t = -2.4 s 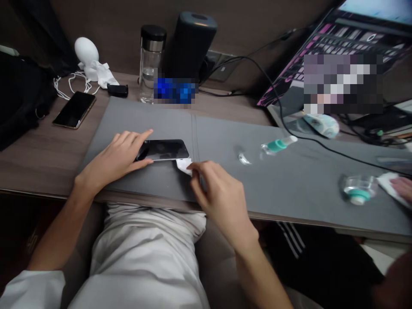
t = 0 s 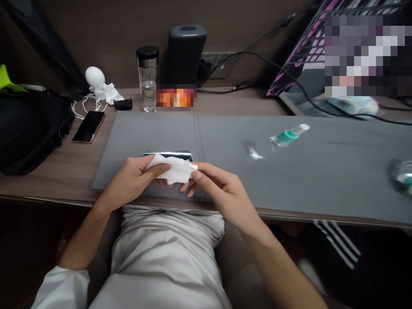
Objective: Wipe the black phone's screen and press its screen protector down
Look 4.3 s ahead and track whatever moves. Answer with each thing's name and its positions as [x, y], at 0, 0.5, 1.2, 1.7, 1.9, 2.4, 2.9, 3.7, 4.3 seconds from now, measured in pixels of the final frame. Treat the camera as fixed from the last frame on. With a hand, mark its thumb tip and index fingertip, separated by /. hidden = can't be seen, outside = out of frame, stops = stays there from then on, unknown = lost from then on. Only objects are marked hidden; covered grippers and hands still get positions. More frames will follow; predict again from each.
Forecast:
white tissue: [173, 169] [182, 178] [184, 167] [182, 175] [179, 176] [177, 173] [181, 176] [185, 171] [184, 177]
left hand: [174, 166]/[169, 178] [190, 197]/[184, 165] [161, 155]/[175, 155] [178, 175]/[182, 161] [175, 174]/[183, 160] [176, 170]/[186, 152] [166, 163]/[189, 158] [179, 169]/[177, 167] [176, 163]/[176, 152]
right hand: [191, 171]/[180, 176] [194, 169]/[193, 179] [189, 168]/[191, 165] [203, 166]/[207, 186] [196, 175]/[192, 188] [192, 183]/[183, 182] [191, 175]/[198, 172] [198, 170]/[196, 161] [196, 177]/[195, 178]

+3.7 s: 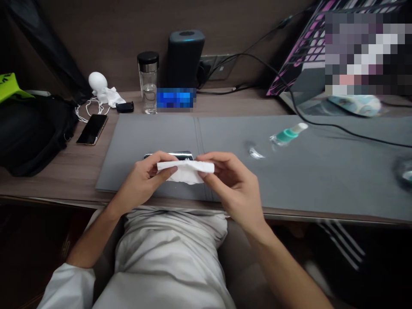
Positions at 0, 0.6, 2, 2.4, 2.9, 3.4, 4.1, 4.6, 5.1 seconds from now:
black-screened smartphone with pale edges: [170, 156] [170, 156] [170, 156] [170, 156] [166, 165] [166, 164] [166, 165] [164, 165] [160, 166]
white tissue: [186, 171] [185, 176] [176, 165] [185, 161] [184, 160] [186, 164] [186, 160] [181, 162] [177, 163]
left hand: [181, 169]/[178, 167] [177, 163]/[178, 152] [178, 159]/[173, 155] [160, 148]/[169, 148] [151, 152]/[156, 148] [148, 154]/[152, 150] [148, 151]/[156, 152] [148, 151]/[156, 149] [148, 150]/[155, 146]
right hand: [199, 169]/[196, 160] [197, 176]/[196, 177] [171, 184]/[183, 151] [206, 171]/[182, 150] [175, 179]/[173, 157] [173, 184]/[175, 161] [176, 176]/[175, 156] [170, 180]/[170, 159] [165, 185]/[166, 161]

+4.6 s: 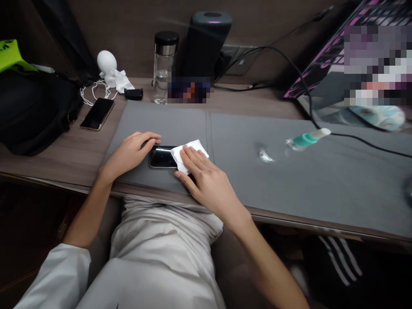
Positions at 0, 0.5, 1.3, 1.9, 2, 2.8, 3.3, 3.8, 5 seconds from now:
black-screened smartphone with pale edges: [170, 157] [165, 157] [176, 159] [182, 157] [182, 157] [178, 156] [169, 157] [170, 157] [161, 159]
white tissue: [188, 155] [183, 157] [167, 155] [158, 152] [158, 152] [170, 162] [190, 163] [191, 156] [180, 157]
left hand: [154, 140]/[162, 140] [154, 140]/[162, 137] [155, 137]/[162, 139] [137, 116]/[150, 127] [139, 116]/[150, 127] [144, 119]/[154, 132] [156, 126]/[164, 144] [158, 130]/[165, 149] [154, 127]/[164, 133]
right hand: [175, 173]/[176, 152] [169, 177]/[172, 153] [149, 179]/[158, 151] [139, 175]/[149, 148] [139, 177]/[147, 150] [158, 184]/[159, 160] [177, 181]/[177, 158] [173, 173]/[181, 151] [161, 173]/[173, 152]

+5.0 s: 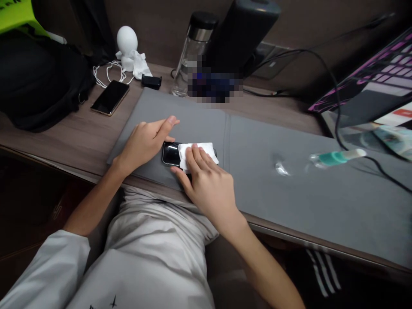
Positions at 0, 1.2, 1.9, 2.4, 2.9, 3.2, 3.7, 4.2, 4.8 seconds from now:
black-screened smartphone with pale edges: [179, 154] [199, 157] [195, 154] [187, 154] [188, 153] [189, 153] [191, 154] [206, 164] [235, 175]
white tissue: [197, 154] [180, 148] [183, 160] [219, 160] [226, 155] [274, 161] [298, 168] stops
left hand: [175, 118]/[181, 127] [174, 119]/[175, 105] [172, 120]/[174, 112] [174, 130]/[178, 127] [178, 161]/[183, 138] [176, 163]/[185, 142] [175, 162]/[189, 144] [197, 189]/[198, 139] [233, 220]/[271, 155]
right hand: [173, 168]/[186, 149] [157, 158]/[163, 143] [160, 177]/[163, 159] [195, 172]/[199, 155] [213, 168]/[200, 158] [271, 167]/[253, 161] [227, 173]/[222, 151] [197, 182]/[204, 148] [231, 203]/[268, 165]

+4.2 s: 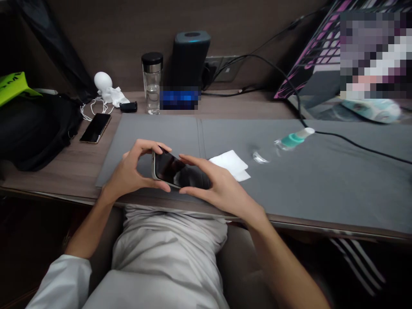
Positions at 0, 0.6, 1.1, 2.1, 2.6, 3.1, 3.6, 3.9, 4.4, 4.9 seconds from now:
black-screened smartphone with pale edges: [178, 172] [184, 179] stops
left hand: [171, 196]/[162, 153] [196, 218]/[196, 160] [197, 220]/[197, 163] [199, 220]/[198, 164] [198, 218]/[196, 163] [197, 212]/[195, 163] [198, 213]/[193, 162] [197, 211]/[193, 162] [199, 214]/[195, 163] [199, 214]/[194, 163]
right hand: [178, 189]/[177, 158] [195, 203]/[191, 169] [200, 203]/[195, 175] [203, 206]/[196, 176] [203, 206]/[198, 178] [199, 202]/[196, 172] [200, 200]/[195, 169] [201, 199]/[193, 169] [203, 198]/[196, 172] [203, 201]/[196, 171]

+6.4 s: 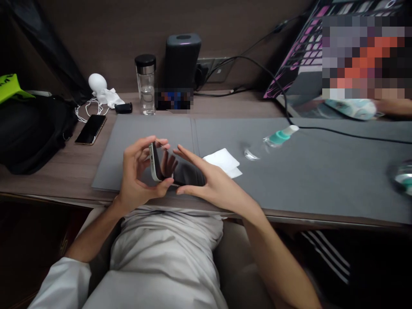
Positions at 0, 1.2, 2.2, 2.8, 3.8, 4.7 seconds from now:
white tissue: [223, 162] [223, 162] [215, 160] [194, 159] [186, 161] [181, 167]
clear glass screen protector: [180, 172] [162, 166] [124, 142] [120, 146] stops
left hand: [179, 190]/[154, 141] [153, 177]/[153, 143] [113, 130]/[120, 145] [153, 176]/[154, 150] [163, 178]/[162, 151] [163, 178]/[161, 150]
right hand: [174, 190]/[175, 145] [171, 178]/[172, 153] [207, 170]/[211, 163] [205, 167]/[198, 164] [177, 179]/[178, 164] [169, 190]/[172, 172]

